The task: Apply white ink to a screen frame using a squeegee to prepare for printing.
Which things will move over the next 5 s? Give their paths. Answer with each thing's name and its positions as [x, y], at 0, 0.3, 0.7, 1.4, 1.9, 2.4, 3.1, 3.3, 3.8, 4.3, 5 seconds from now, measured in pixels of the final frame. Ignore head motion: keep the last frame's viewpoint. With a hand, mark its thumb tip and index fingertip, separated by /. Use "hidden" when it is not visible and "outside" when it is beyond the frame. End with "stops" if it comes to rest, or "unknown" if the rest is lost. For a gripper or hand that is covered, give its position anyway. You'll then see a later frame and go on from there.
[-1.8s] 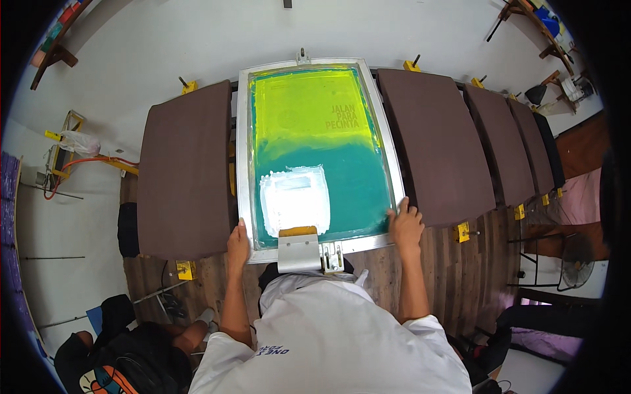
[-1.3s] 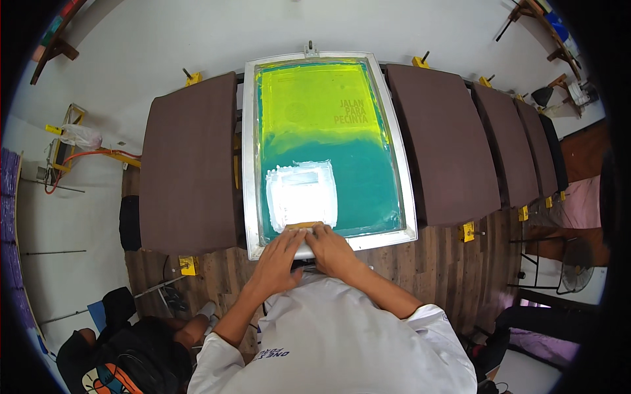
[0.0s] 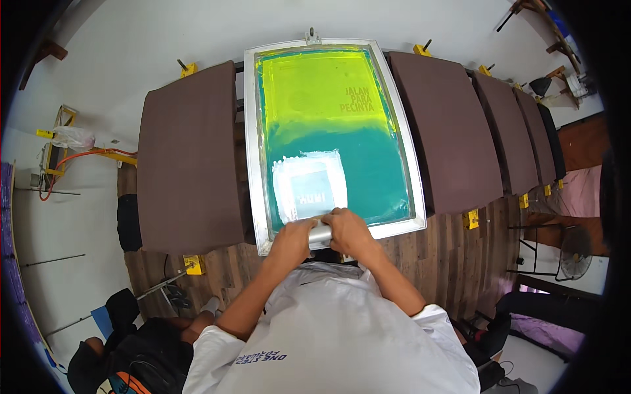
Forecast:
metal-handled squeegee: [319, 232] [310, 194] [313, 204] [317, 228] [320, 227] [318, 226] [322, 224] [325, 227] stops
left hand: [302, 238]/[313, 223] [294, 205]/[306, 191] [294, 212]/[308, 197] [301, 240]/[310, 224] [302, 243]/[310, 221] [303, 238]/[310, 219] [305, 241]/[311, 219] [305, 245]/[312, 224] stops
right hand: [332, 236]/[327, 224] [328, 200]/[319, 191] [328, 208]/[320, 197] [330, 240]/[324, 223] [356, 253]/[359, 259] [354, 252]/[353, 262] [354, 249]/[357, 261] [356, 250]/[360, 263] [360, 249]/[362, 262] stops

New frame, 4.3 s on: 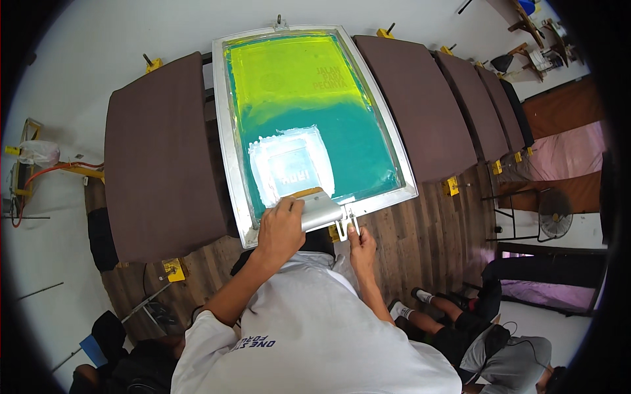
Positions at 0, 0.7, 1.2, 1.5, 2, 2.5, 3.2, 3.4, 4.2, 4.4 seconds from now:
metal-handled squeegee: [314, 209] [313, 209] [313, 209] [312, 209] [312, 208] [310, 208] [298, 178] [294, 175] [278, 182] [288, 206]
right hand: [350, 225]/[356, 243] [350, 223]/[355, 241] [349, 220]/[356, 239] [349, 220]/[357, 240] [350, 217]/[357, 238] [362, 218]/[353, 238] [316, 181]/[307, 175] [307, 177]/[297, 164] [292, 184]/[282, 171] [301, 208]/[290, 198]

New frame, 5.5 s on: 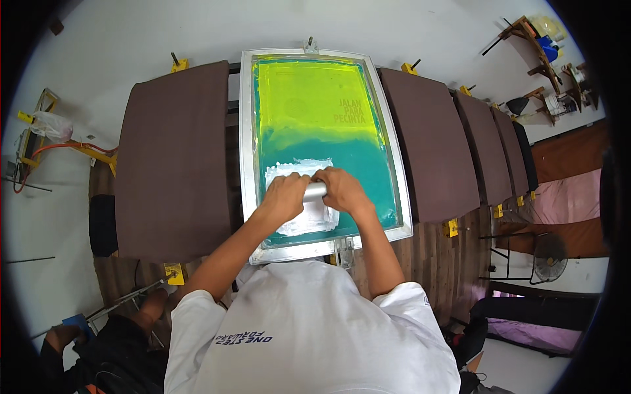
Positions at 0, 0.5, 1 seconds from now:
metal-handled squeegee: [313, 191] [311, 224] [309, 237]
left hand: [294, 195]/[305, 184] [294, 228]/[305, 219] [294, 247]/[305, 231]
right hand: [327, 193]/[317, 181] [329, 231]/[316, 216] [326, 246]/[314, 227]

